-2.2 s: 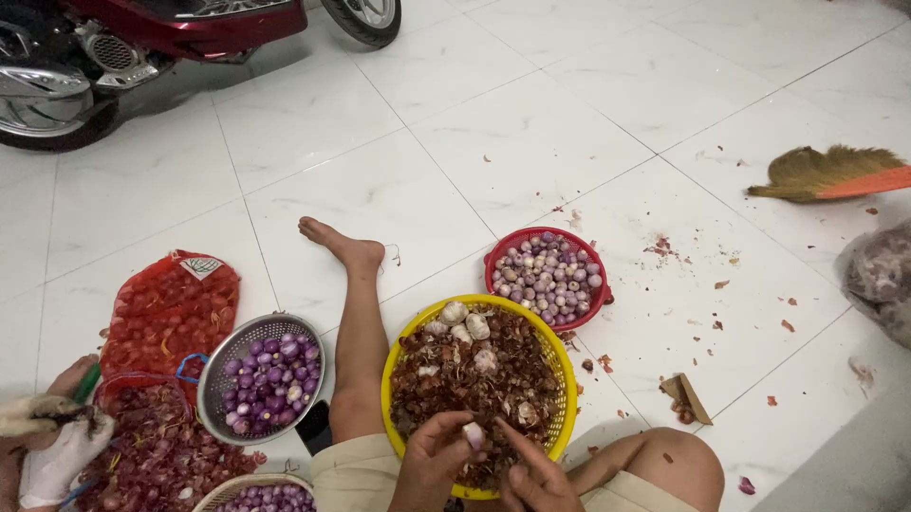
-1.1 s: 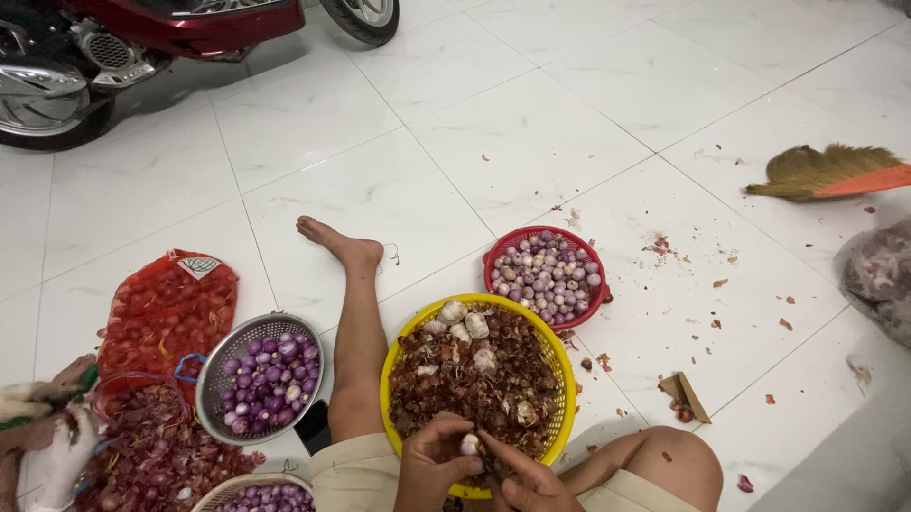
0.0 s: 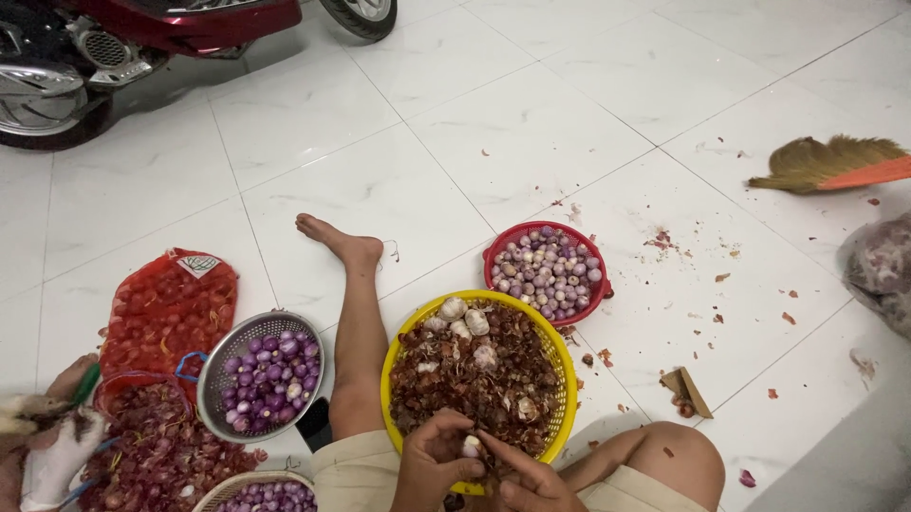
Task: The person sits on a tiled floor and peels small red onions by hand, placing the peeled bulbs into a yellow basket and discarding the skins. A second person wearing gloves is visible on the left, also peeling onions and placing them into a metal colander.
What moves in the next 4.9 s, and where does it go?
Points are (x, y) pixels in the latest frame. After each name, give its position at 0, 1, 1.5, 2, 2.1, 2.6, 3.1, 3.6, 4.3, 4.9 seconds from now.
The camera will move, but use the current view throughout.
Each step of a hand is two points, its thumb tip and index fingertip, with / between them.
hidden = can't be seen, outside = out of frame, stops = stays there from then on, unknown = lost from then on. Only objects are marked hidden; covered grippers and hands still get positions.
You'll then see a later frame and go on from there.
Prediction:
small green-handled knife: (488, 458) (510, 446) (512, 441) (507, 448) (499, 449) (506, 438) (506, 442) (507, 446) (492, 453) (494, 453)
left hand: (334, 198)/(312, 228) (370, 218)/(307, 227) (341, 197)/(312, 229) (347, 202)/(313, 227) (339, 197)/(311, 226) (342, 198)/(312, 226) (347, 203)/(311, 228) (346, 197)/(313, 226) (330, 200)/(312, 229) (333, 200)/(312, 229)
right hand: (499, 482)/(480, 436) (517, 456)/(499, 423) (509, 453)/(502, 415) (516, 460)/(495, 422) (507, 474)/(489, 430) (511, 455)/(501, 414) (513, 460)/(497, 420) (512, 461)/(496, 425) (499, 478)/(482, 432) (508, 470)/(480, 433)

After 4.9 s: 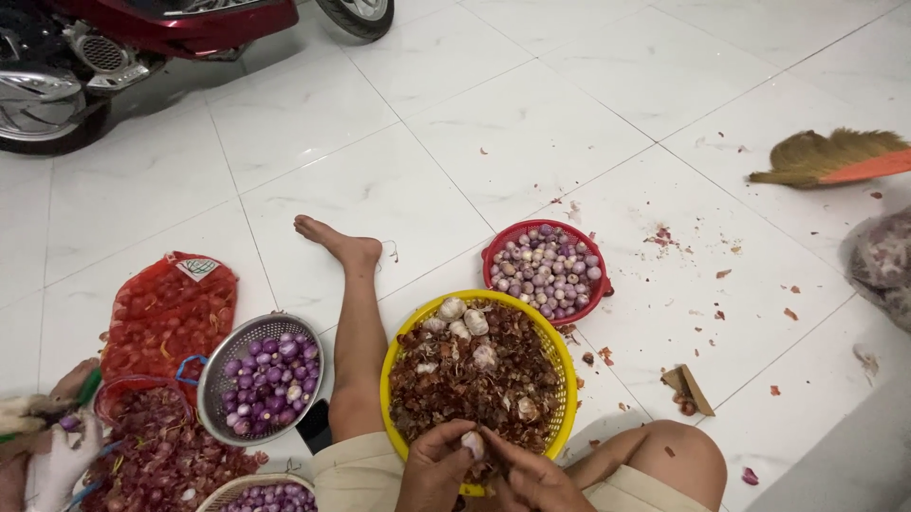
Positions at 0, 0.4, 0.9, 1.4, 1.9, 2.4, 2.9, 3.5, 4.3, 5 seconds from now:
small green-handled knife: (494, 452) (492, 452) (494, 449) (502, 442) (502, 443) (502, 442) (494, 450) (496, 446) (509, 434) (495, 446)
right hand: (508, 469)/(480, 432) (494, 480)/(482, 431) (492, 478)/(485, 428) (504, 475)/(498, 420) (508, 470)/(497, 422) (503, 475)/(496, 421) (497, 478)/(484, 431) (497, 477)/(488, 424) (508, 455)/(499, 416) (494, 476)/(486, 424)

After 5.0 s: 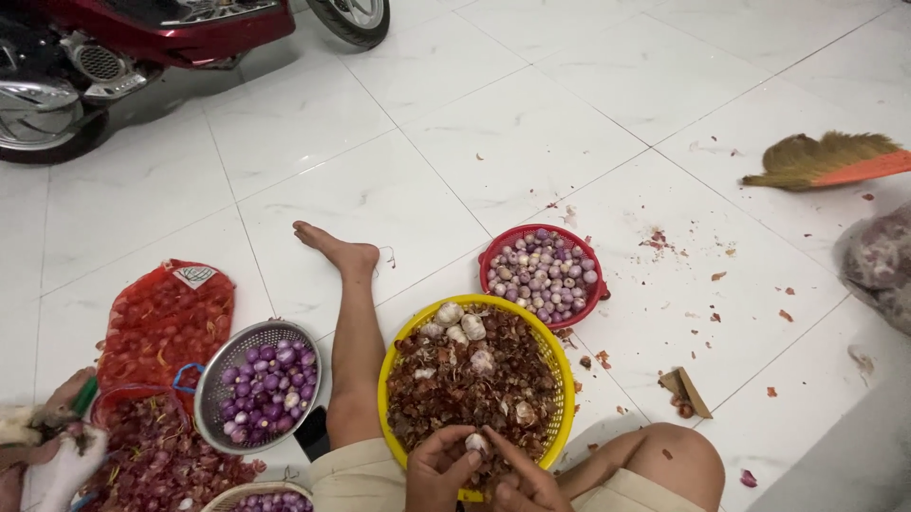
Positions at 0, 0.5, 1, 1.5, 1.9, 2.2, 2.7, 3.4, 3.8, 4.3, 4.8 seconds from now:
small red onion: hidden hidden hidden hidden hidden hidden hidden hidden hidden (481, 383) (461, 402)
small green-handled knife: (494, 451) (492, 448) (490, 453) (498, 453) (493, 452) (503, 450) (529, 457) (538, 445) (539, 445) (533, 438) (496, 430)
left hand: (322, 209)/(307, 236) (335, 207)/(308, 236) (338, 209)/(309, 237) (331, 207)/(307, 236) (337, 208)/(307, 236) (331, 209)/(307, 236) (331, 207)/(310, 238) (498, 391)/(512, 375) (513, 388)/(514, 359) (481, 395)/(492, 373) (461, 416)/(456, 392)
right hand: (493, 481)/(484, 429) (487, 480)/(483, 427) (491, 485)/(480, 431) (500, 487)/(495, 435) (496, 482)/(484, 430) (513, 464)/(495, 429) (520, 435)/(519, 414) (535, 433)/(536, 417) (535, 434)/(540, 421) (532, 432)/(536, 421) (496, 454)/(493, 413)

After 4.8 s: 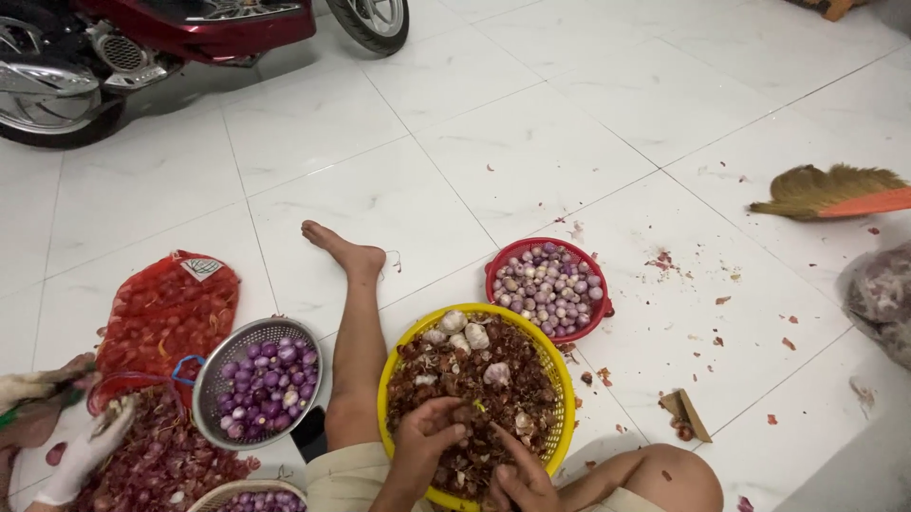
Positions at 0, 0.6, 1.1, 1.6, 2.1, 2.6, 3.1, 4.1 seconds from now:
small red onion: (465, 412) (470, 450) (475, 452) (473, 429) (470, 442) (477, 442) (477, 441) (476, 451)
small green-handled knife: (500, 444) (486, 455) (488, 459) (503, 437) (498, 445) (490, 447) (494, 448) (490, 458)
left hand: (465, 427)/(461, 402) (474, 456)/(466, 442) (480, 462)/(471, 454) (465, 439)/(468, 416) (472, 452)/(468, 430) (477, 455)/(468, 435) (477, 451)/(470, 430) (484, 460)/(478, 447)
right hand: (498, 468)/(496, 426) (481, 464)/(474, 436) (487, 454)/(481, 453) (505, 453)/(500, 416) (505, 456)/(486, 424) (489, 485)/(486, 427) (495, 474)/(488, 428) (491, 474)/(483, 444)

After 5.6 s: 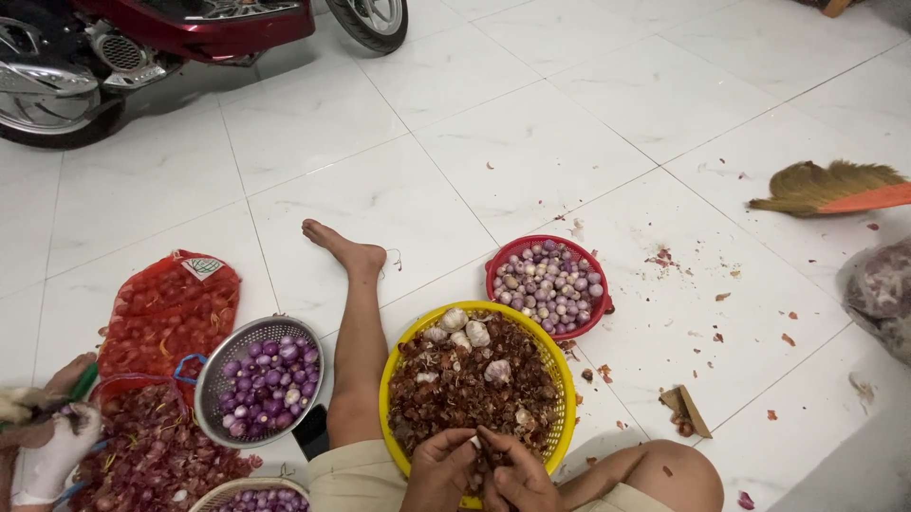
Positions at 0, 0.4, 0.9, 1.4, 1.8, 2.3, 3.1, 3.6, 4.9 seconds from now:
small green-handled knife: (487, 452) (497, 450) (497, 449) (495, 455) (492, 453) (510, 443) (526, 443) (514, 451) (496, 450)
right hand: (497, 470)/(481, 432) (510, 468)/(489, 431) (500, 463)/(492, 428) (502, 473)/(484, 435) (505, 473)/(483, 434) (513, 459)/(507, 421) (526, 449)/(528, 419) (510, 458)/(500, 429) (507, 479)/(492, 430)

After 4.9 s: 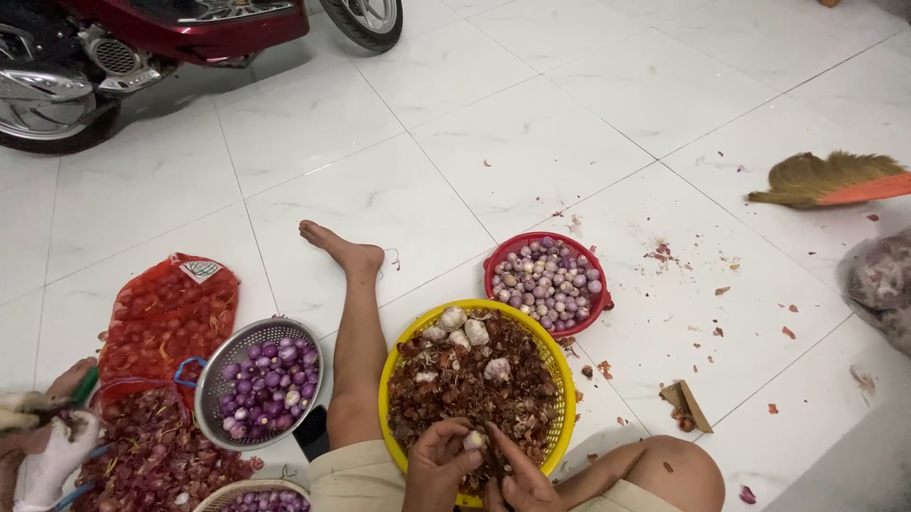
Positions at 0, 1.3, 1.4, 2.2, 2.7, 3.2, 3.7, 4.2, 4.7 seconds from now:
small green-handled knife: (494, 448) (489, 461) (484, 464) (492, 453) (503, 459) (486, 454) (493, 450) (530, 476) (537, 473)
left hand: (481, 453)/(465, 433) (475, 444)/(480, 437) (475, 445)/(479, 439) (474, 454)/(475, 433) (484, 467)/(475, 446) (483, 459)/(475, 448) (481, 462)/(473, 446) (528, 347)/(513, 331) (516, 392)/(524, 380)
right hand: (504, 477)/(490, 428) (486, 484)/(482, 437) (483, 482)/(479, 438) (487, 485)/(483, 433) (507, 465)/(493, 439) (489, 479)/(481, 436) (499, 473)/(486, 435) (522, 446)/(526, 443) (536, 447)/(538, 443)

